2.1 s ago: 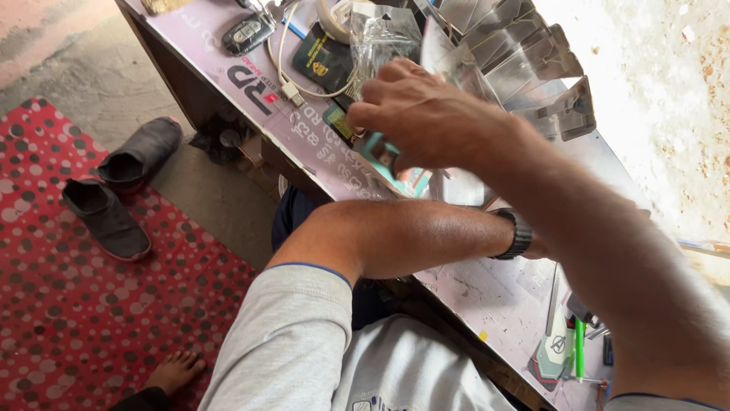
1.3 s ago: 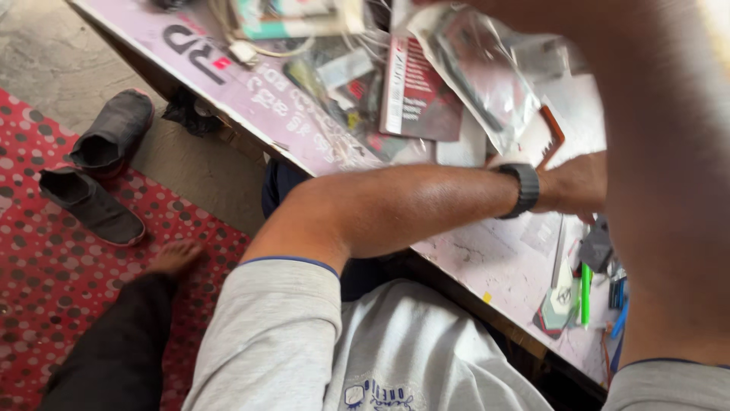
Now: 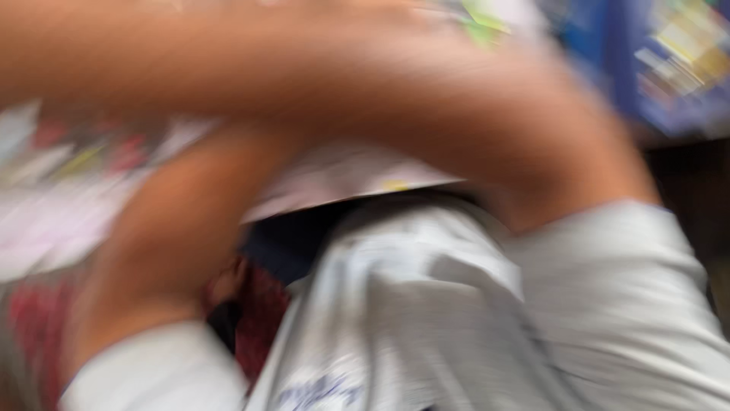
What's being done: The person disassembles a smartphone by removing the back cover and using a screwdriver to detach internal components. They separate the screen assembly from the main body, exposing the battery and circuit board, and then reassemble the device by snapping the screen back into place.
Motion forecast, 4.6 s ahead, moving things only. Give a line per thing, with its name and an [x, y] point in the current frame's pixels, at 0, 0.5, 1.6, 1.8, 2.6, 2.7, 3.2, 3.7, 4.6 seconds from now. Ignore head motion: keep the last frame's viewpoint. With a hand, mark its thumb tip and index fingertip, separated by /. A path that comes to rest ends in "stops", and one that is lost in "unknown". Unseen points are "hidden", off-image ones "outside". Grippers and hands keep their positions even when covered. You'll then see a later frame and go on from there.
light-blue smartphone: [467, 122] [539, 208] [598, 190] [603, 195] [605, 207] [601, 209] [593, 212] [583, 216] [568, 219]
left hand: [457, 96]/outside [555, 183]/[566, 139] [578, 226]/[643, 113] [580, 221]/[651, 112] [569, 228]/[639, 128] [567, 229]/[639, 131] [567, 230]/[628, 131] [558, 231]/[611, 132] [549, 229]/[599, 142]
right hand: [231, 94]/[235, 53] [341, 12]/outside [571, 243]/[641, 152] [577, 249]/[646, 155] [629, 228]/[628, 146] [611, 226]/[632, 143] [603, 229]/[623, 147] [597, 229]/[620, 148] [576, 233]/[602, 147]

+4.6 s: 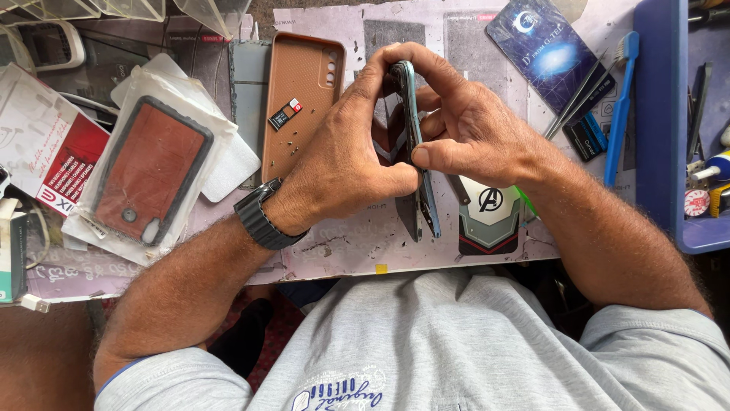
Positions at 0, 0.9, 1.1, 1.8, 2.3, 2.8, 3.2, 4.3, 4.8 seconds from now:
light-blue smartphone: [415, 148] [423, 144] [419, 142] [389, 110] [378, 114] [382, 118] [379, 112] [360, 93] [367, 107]
flat metal pry tool: [457, 186] [457, 186] [457, 186] [436, 155] [611, 89] [478, 194] [458, 232] [416, 212] [449, 224]
left hand: [406, 172]/[389, 43] [435, 177]/[400, 43] [432, 175]/[400, 48] [400, 111]/[353, 72] [418, 141]/[317, 16] [440, 147]/[326, 9] [433, 136]/[323, 10] [421, 105]/outside [429, 121]/[289, 7]
right hand: [430, 159]/[390, 51] [439, 151]/[400, 47] [429, 156]/[393, 56] [447, 169]/[446, 136] [554, 116]/[585, 100] [438, 150]/[483, 179] [413, 153]/[427, 161] [379, 133]/[385, 128] [403, 134]/[409, 138]

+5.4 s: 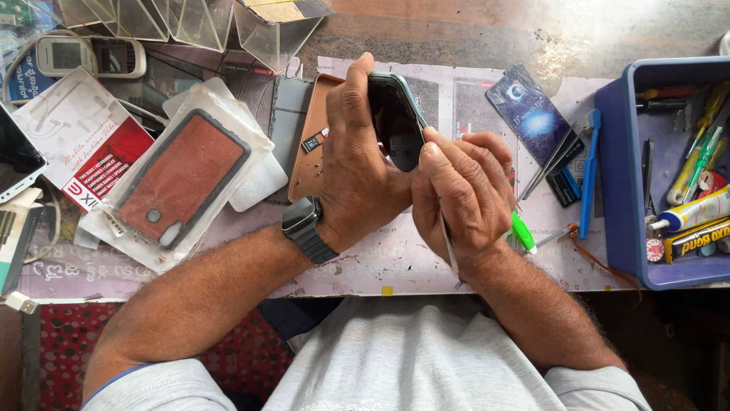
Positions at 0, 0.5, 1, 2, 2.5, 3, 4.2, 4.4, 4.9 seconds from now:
light-blue smartphone: [399, 128] [401, 132] [400, 133] [413, 137] [405, 106] [407, 184] [374, 217] [376, 217] [372, 226]
flat metal pry tool: [444, 226] [477, 203] [461, 222] [460, 281] [449, 252] [440, 225] stops
left hand: [442, 148]/[361, 62] [445, 151]/[366, 60] [449, 155]/[367, 65] [444, 180]/[389, 71] [430, 147]/[359, 26] [370, 222]/[426, 87] [369, 213]/[428, 170] [381, 215]/[426, 162] [377, 221]/[420, 177]
right hand: [418, 156]/[428, 152] [438, 146]/[444, 147] [428, 161]/[436, 155] [418, 202]/[425, 201] [433, 234]/[435, 227] [464, 209]/[469, 161] [398, 209]/[410, 157] [400, 208]/[411, 156] [405, 211]/[420, 158]

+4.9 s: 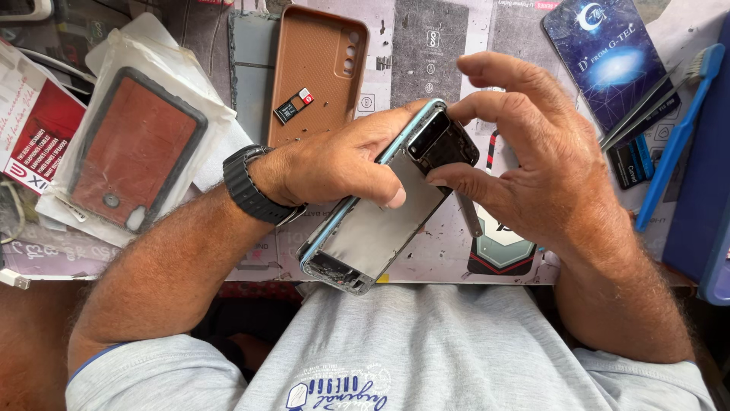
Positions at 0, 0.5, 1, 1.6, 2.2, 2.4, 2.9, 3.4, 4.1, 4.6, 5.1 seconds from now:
light-blue smartphone: [388, 196] [380, 179] [393, 164] [408, 150] [392, 174] [388, 187] [393, 197] [389, 202] [393, 201] [391, 203] [388, 207]
long metal tweezers: [639, 114] [639, 114] [639, 114] [639, 114] [608, 88] [576, 122] [548, 59] [550, 82] [567, 104] [563, 108] [547, 100]
left hand: [393, 196]/[454, 130] [395, 172]/[454, 122] [407, 152]/[447, 122] [420, 97]/[457, 123] [402, 135]/[455, 109] [393, 167]/[449, 123] [404, 181]/[457, 139] [403, 194]/[450, 149] [396, 200]/[455, 153] [406, 192]/[449, 156] [407, 193]/[447, 156]
right hand: [430, 182]/[456, 112] [519, 173]/[539, 155] [556, 160]/[567, 146] [591, 154]/[597, 147] [590, 139]/[596, 102] [566, 190]/[586, 118] [520, 77]/[534, 62] [501, 114]/[515, 84] [504, 128]/[523, 101] [499, 135]/[510, 108] [475, 126]/[481, 107]

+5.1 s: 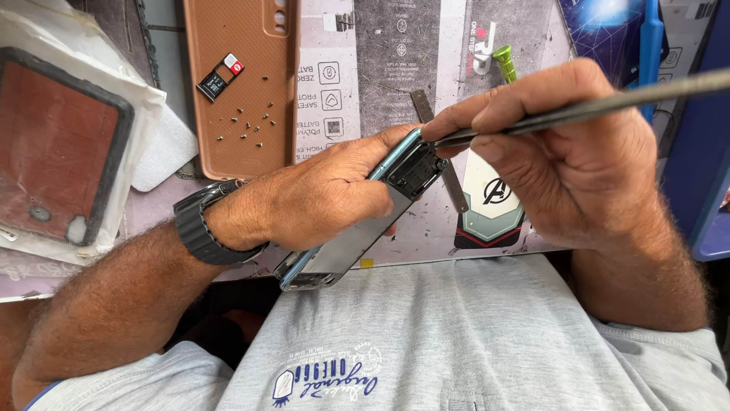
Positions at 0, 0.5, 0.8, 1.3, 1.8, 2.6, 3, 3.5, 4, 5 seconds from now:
long metal tweezers: [584, 111] [513, 75] [501, 76] [568, 130] [566, 102] [541, 82] [503, 80] [481, 84] [489, 93] [589, 95]
left hand: [385, 202]/[432, 138] [381, 206]/[420, 140] [383, 205]/[423, 146] [379, 202]/[430, 150] [377, 203]/[428, 149] [379, 201]/[425, 151] [379, 207]/[426, 155] [382, 207]/[428, 152] [380, 206]/[428, 151] [382, 202]/[439, 154]
right hand: [475, 136]/[483, 108] [476, 111]/[476, 83] [482, 109]/[479, 79] [490, 141]/[494, 115] [493, 132]/[480, 114] [484, 123]/[472, 102] [496, 101]/[479, 88] [496, 79]/[472, 86] [494, 115]/[470, 101] [524, 119]/[520, 59]

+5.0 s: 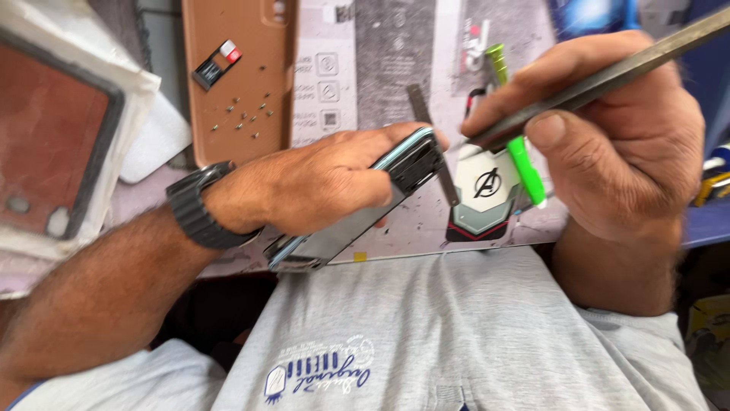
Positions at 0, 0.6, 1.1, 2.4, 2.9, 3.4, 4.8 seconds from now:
long metal tweezers: [599, 80] [591, 91] [586, 100] [503, 74] [495, 84] [482, 79] [501, 90]
left hand: [386, 190]/[440, 146] [387, 190]/[445, 142] [393, 182]/[438, 145] [389, 186]/[437, 137] [391, 187]/[441, 147] [393, 184]/[435, 142] [393, 192]/[425, 149]
right hand: [533, 105]/[531, 46] [544, 89]/[576, 47] [478, 133]/[503, 99] [446, 115]/[466, 95] [448, 125]/[459, 96] [442, 116]/[460, 92] [463, 139]/[467, 110]

